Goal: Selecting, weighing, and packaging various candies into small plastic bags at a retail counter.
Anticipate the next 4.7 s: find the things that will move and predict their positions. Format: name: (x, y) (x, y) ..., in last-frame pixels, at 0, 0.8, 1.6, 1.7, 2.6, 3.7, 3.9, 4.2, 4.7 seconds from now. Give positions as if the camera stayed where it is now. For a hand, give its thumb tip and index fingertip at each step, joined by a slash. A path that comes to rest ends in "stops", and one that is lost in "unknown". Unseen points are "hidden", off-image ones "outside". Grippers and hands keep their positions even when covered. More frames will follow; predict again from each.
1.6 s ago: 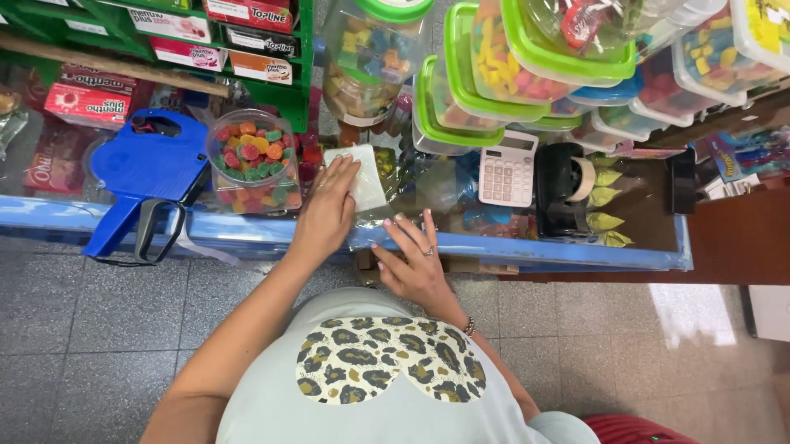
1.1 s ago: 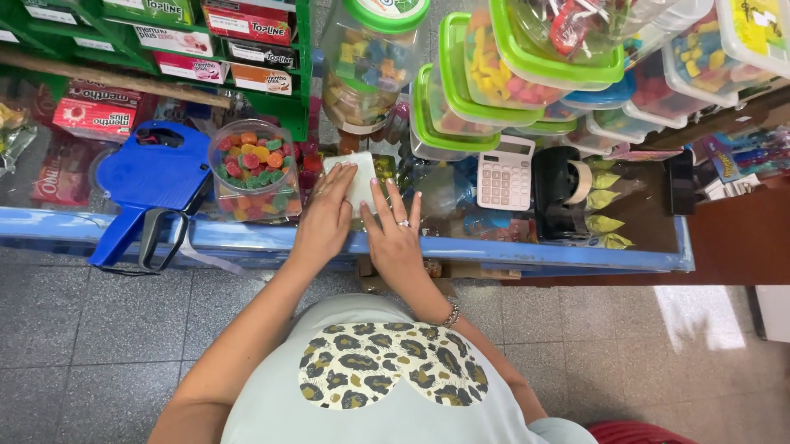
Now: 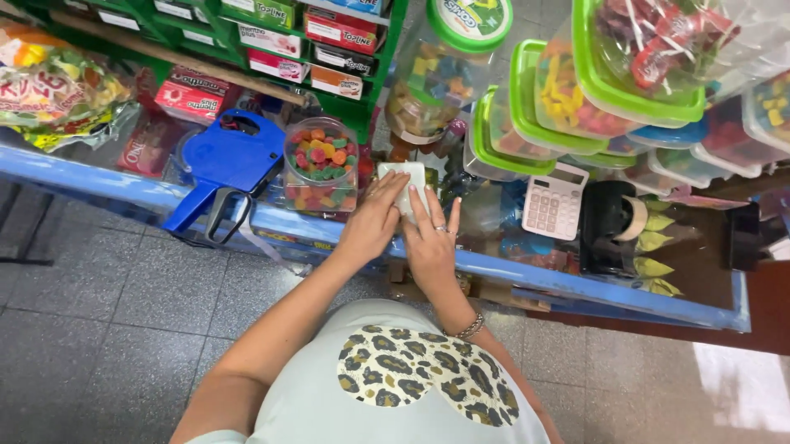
small clear plastic bag: (405, 203) (482, 207) (475, 212) stops
pale pink calculator: (554, 201) (554, 201) (554, 201) (554, 201) (554, 201) (562, 198) (561, 203) (568, 223) (567, 225)
black tape dispenser: (611, 228) (611, 228) (611, 228) (611, 228) (611, 228) (611, 228) (612, 230) (627, 236) (637, 241)
left hand: (392, 210)/(410, 178) (392, 209)/(407, 181) (392, 209)/(408, 180) (391, 209)/(408, 180) (388, 213)/(406, 182) (409, 246)/(418, 220) (412, 229)/(416, 201) (413, 222)/(412, 192) (421, 221)/(412, 191)
right hand: (400, 223)/(403, 217) (485, 225)/(487, 221) (409, 256)/(407, 241) (407, 243)/(406, 227) (534, 252)/(533, 248) (521, 218)/(582, 204) (519, 224)/(578, 206) (528, 250)/(592, 230) (553, 239)/(586, 217)

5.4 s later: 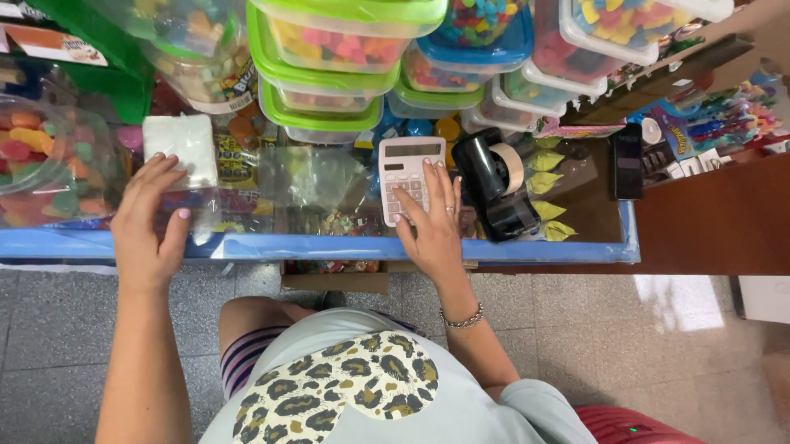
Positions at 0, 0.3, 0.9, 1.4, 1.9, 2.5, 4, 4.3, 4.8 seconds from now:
left hand: (184, 209)/(186, 176) (185, 208)/(187, 175) (187, 204)/(186, 174) (188, 205)/(188, 174) (189, 204)/(190, 174) (186, 205)/(188, 175) (170, 213)/(193, 187) stops
right hand: (401, 216)/(394, 193) (410, 231)/(397, 223) (438, 210)/(446, 184) (433, 214)/(431, 196) (423, 220)/(423, 196) (454, 219)/(444, 221) (456, 212)/(446, 220) (457, 211)/(453, 204) (438, 211)/(451, 180)

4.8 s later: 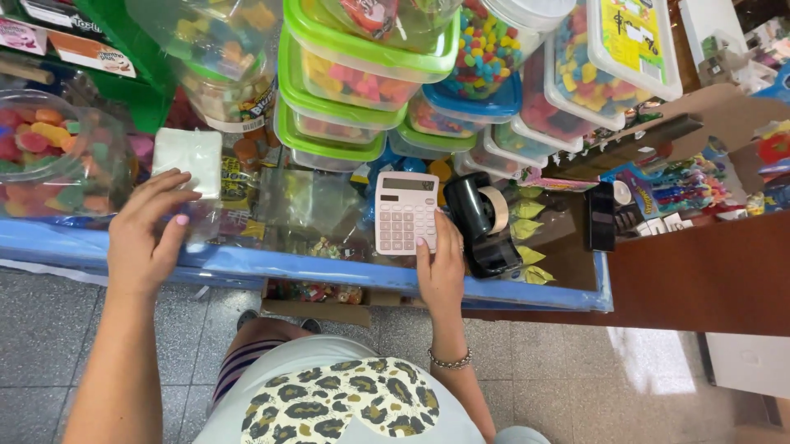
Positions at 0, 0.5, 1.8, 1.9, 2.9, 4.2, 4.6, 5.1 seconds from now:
right hand: (425, 242)/(439, 215) (420, 226)/(436, 201) (390, 245)/(386, 219) (391, 245)/(386, 220) (426, 237)/(417, 222) (440, 248)/(428, 245) (444, 246)/(429, 242) (440, 241)/(442, 224)

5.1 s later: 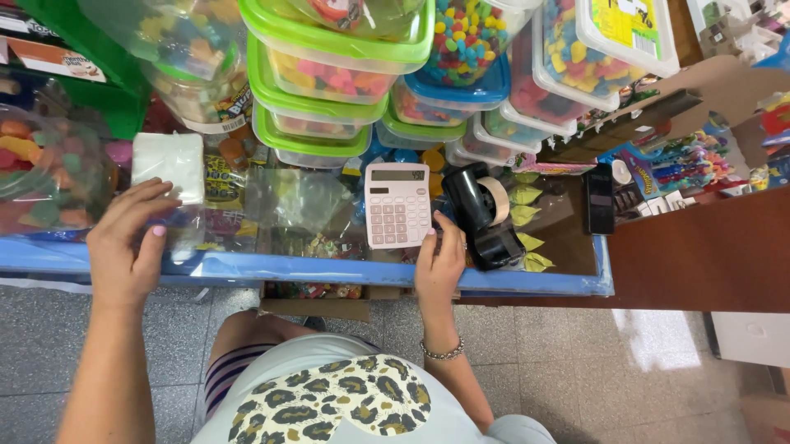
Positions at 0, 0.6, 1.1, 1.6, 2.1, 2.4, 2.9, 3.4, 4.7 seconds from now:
small clear plastic bag: (302, 207) (302, 207) (302, 207) (302, 207) (302, 207) (302, 207) (307, 222) (311, 246) (147, 275)
left hand: (162, 222)/(178, 202) (164, 220)/(181, 202) (167, 221)/(182, 204) (169, 221)/(182, 204) (162, 222)/(177, 206) (216, 237)/(209, 212) (280, 292)/(284, 286) (282, 295)/(283, 280) (29, 263)/(28, 256)
right hand: (435, 233)/(437, 216) (433, 234)/(437, 214) (435, 231)/(435, 214) (432, 230)/(433, 213) (432, 233)/(434, 215) (430, 234)/(433, 216) (382, 280)/(387, 260) (316, 283)/(315, 278) (93, 270)/(90, 280)

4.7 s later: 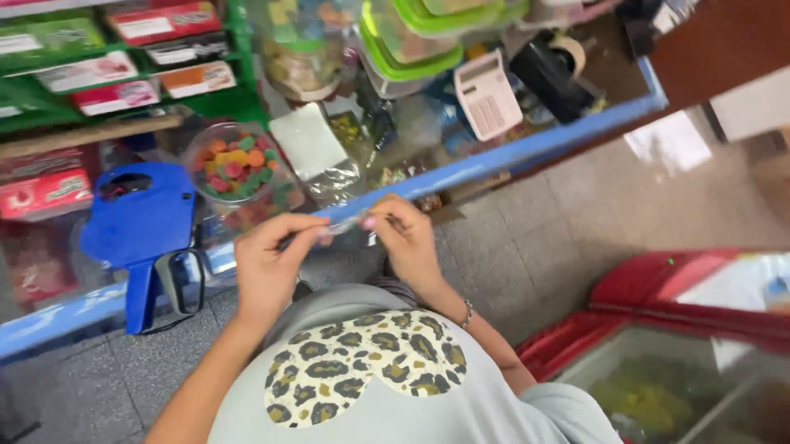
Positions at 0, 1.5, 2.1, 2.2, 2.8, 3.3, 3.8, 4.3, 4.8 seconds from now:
small clear plastic bag: (349, 226) (385, 205) (379, 219) (374, 217) (367, 241) (354, 231) (353, 218) (351, 233) (387, 248)
left hand: (328, 226)/(328, 220) (392, 219)/(389, 217) (387, 248)/(383, 243) (377, 249)/(374, 243) (370, 259)/(367, 250) (347, 248)/(346, 250) (342, 235)/(339, 237) (351, 235)/(349, 233) (411, 240)/(421, 222)
right hand: (363, 215)/(363, 224) (411, 199)/(407, 199) (404, 215)/(400, 212) (402, 218)/(400, 216) (361, 246)/(367, 242) (370, 235)/(376, 216) (359, 233)/(346, 227) (356, 244)/(353, 227) (431, 233)/(424, 234)

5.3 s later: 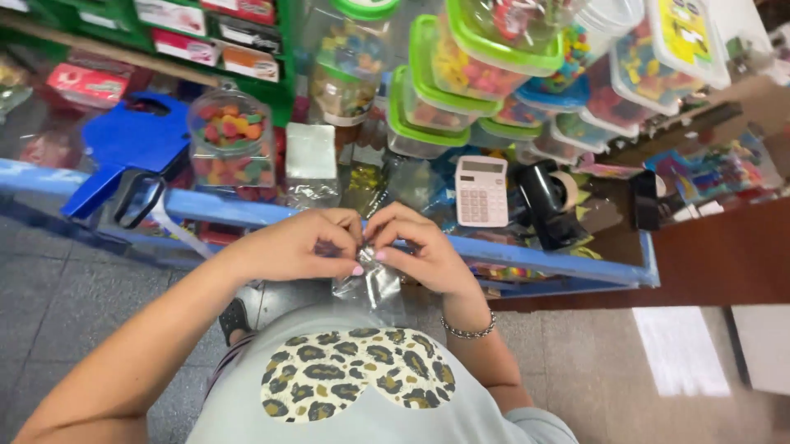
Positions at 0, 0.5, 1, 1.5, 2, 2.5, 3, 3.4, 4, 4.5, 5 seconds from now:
small clear plastic bag: (368, 281) (325, 316) (221, 315) (109, 229) (113, 141) (178, 181) (185, 169) (179, 170) (188, 177) (159, 171) (162, 167)
red gummy candy: hidden hidden hidden hidden hidden hidden (158, 117) (174, 176) (179, 186) (150, 179) (152, 178)
yellow gummy candy: hidden hidden hidden hidden hidden hidden hidden hidden (158, 102) (168, 164) (170, 161)
left hand: (360, 271)/(340, 273) (305, 305)/(283, 304) (158, 308)/(220, 334) (126, 195)/(128, 206) (88, 183)/(205, 119) (191, 207)/(215, 171) (210, 188)/(219, 141) (202, 200)/(214, 151) (199, 209)/(215, 147) (177, 201)/(190, 137) (182, 201)/(195, 131)
right hand: (373, 253)/(376, 256) (351, 251)/(352, 274) (245, 292)/(226, 317) (151, 211)/(141, 237) (148, 155)/(139, 160) (223, 115)/(223, 98) (157, 126)/(149, 103) (230, 95)/(227, 90) (155, 106)/(158, 93) (250, 117)/(244, 108) (203, 97)/(198, 88)

